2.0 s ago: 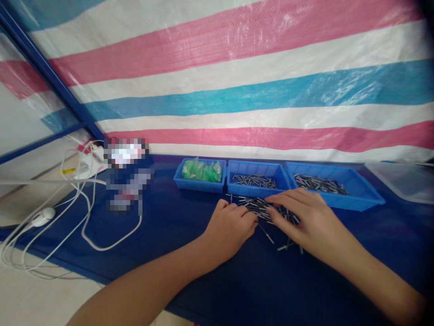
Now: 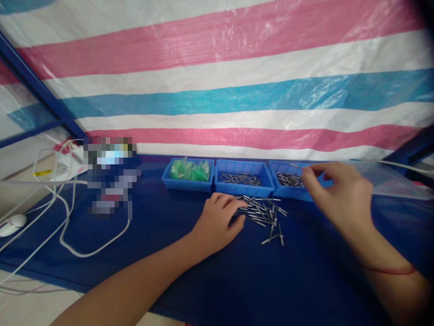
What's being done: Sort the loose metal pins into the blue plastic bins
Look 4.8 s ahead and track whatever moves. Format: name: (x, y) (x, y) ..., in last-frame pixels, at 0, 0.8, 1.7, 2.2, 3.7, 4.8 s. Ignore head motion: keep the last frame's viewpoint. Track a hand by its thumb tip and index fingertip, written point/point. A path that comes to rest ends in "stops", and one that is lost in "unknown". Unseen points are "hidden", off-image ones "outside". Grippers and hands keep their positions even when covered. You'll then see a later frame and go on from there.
silver metal pin: hidden hidden (245, 207) (274, 177) hidden hidden
left hand: (243, 218)/(248, 209) (252, 232)/(253, 231) (250, 214)/(251, 213) (254, 223)/(249, 200) (247, 219)/(243, 217) (253, 215)/(254, 213)
right hand: (307, 173)/(306, 178) (263, 201)/(262, 203) (250, 207)/(248, 208) (285, 184)/(284, 186) (254, 218)/(250, 221) (253, 209)/(252, 206)

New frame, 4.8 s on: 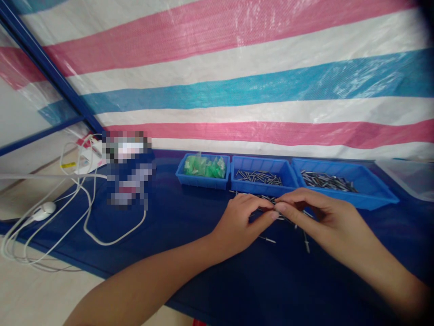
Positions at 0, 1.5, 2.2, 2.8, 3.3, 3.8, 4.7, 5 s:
pile of loose metal pins: (273, 208) (273, 208) (273, 208) (273, 208) (273, 208) (274, 210) (278, 212) (282, 212)
silver metal pin: (273, 208) (363, 167) hidden hidden hidden hidden hidden hidden
silver metal pin: hidden hidden (272, 204) (271, 205) (293, 185) hidden hidden hidden
left hand: (279, 217)/(278, 214) (265, 235)/(267, 235) (266, 207)/(268, 207) (269, 205)/(269, 202) (275, 215)/(274, 203) (299, 264)/(311, 255) (271, 235)/(261, 206) (273, 235)/(265, 206)
right hand: (279, 210)/(276, 207) (377, 173)/(382, 178) (283, 211)/(274, 212) (274, 211)/(267, 211) (309, 191)/(309, 195) (347, 175)/(357, 178) (310, 233)/(303, 233) (301, 226)/(297, 233)

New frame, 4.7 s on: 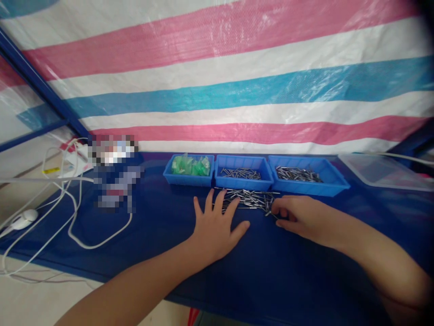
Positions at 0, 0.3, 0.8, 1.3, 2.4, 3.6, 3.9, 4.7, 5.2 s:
silver metal pin: hidden hidden hidden hidden hidden (222, 223) (232, 219) (246, 197) (240, 198)
right hand: (281, 220)/(276, 220) (273, 214)/(270, 221) (268, 212)/(261, 216) (268, 205)/(262, 208) (254, 197)/(252, 199) (273, 182)/(274, 186) (251, 201)/(251, 206) (251, 197)/(249, 197) (250, 201)/(245, 198)

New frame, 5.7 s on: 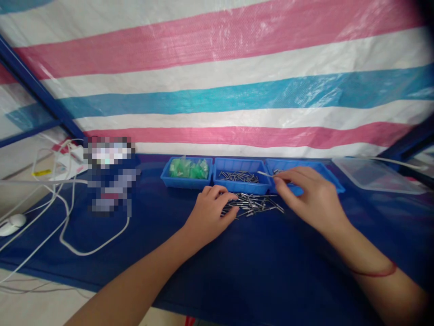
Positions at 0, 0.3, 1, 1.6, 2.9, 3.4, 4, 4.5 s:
silver metal pin: (267, 175) (316, 162) hidden hidden hidden hidden hidden hidden
silver metal pin: hidden hidden hidden hidden (243, 204) (261, 177) hidden hidden
left hand: (237, 208)/(238, 199) (236, 213)/(237, 205) (239, 213)/(237, 213) (242, 215)/(240, 213) (246, 210)/(241, 209) (241, 207)/(239, 198) (239, 214)/(238, 211) (240, 202)/(242, 202)
right hand: (280, 181)/(276, 182) (327, 166)/(326, 171) (256, 203)/(256, 205) (246, 211)/(247, 216) (249, 204)/(246, 204) (273, 185)/(270, 187) (285, 177)/(286, 178) (244, 210)/(241, 205)

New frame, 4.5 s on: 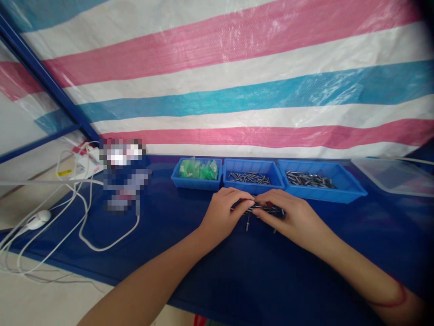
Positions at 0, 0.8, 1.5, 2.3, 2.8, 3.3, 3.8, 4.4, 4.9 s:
pile of loose metal pins: (262, 210) (262, 210) (262, 210) (264, 209) (266, 209) (257, 212) (255, 213) (250, 214) (250, 214)
silver metal pin: (254, 206) (256, 203) (261, 199) hidden hidden hidden hidden hidden hidden
left hand: (252, 203)/(254, 203) (256, 205)/(258, 204) (258, 209)/(258, 203) (266, 236)/(262, 208) (267, 243)/(262, 209) (263, 233)/(262, 212) (263, 234)/(262, 212) (262, 218)/(260, 207) (248, 202)/(251, 198)
right hand: (257, 211)/(254, 206) (253, 212)/(249, 215) (270, 198)/(270, 202) (284, 214)/(280, 200) (284, 224)/(276, 200) (275, 218)/(268, 214) (280, 211)/(270, 210) (261, 208)/(262, 197) (258, 208)/(261, 205)

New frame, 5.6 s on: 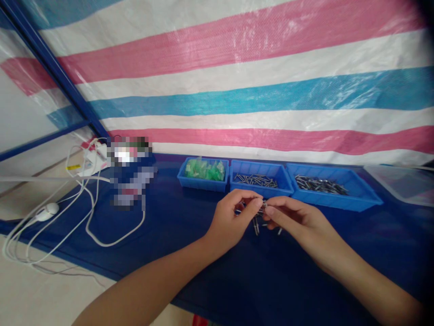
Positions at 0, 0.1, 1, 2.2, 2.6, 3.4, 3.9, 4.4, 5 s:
silver metal pin: hidden hidden hidden (260, 213) (263, 204) (266, 202) (340, 168) hidden hidden
left hand: (259, 203)/(261, 201) (259, 203)/(261, 201) (264, 226)/(261, 219) (260, 215)/(257, 213) (265, 211)/(262, 203) (261, 208)/(261, 205) (259, 220)/(261, 211) (253, 210)/(258, 208) (262, 205)/(264, 202)

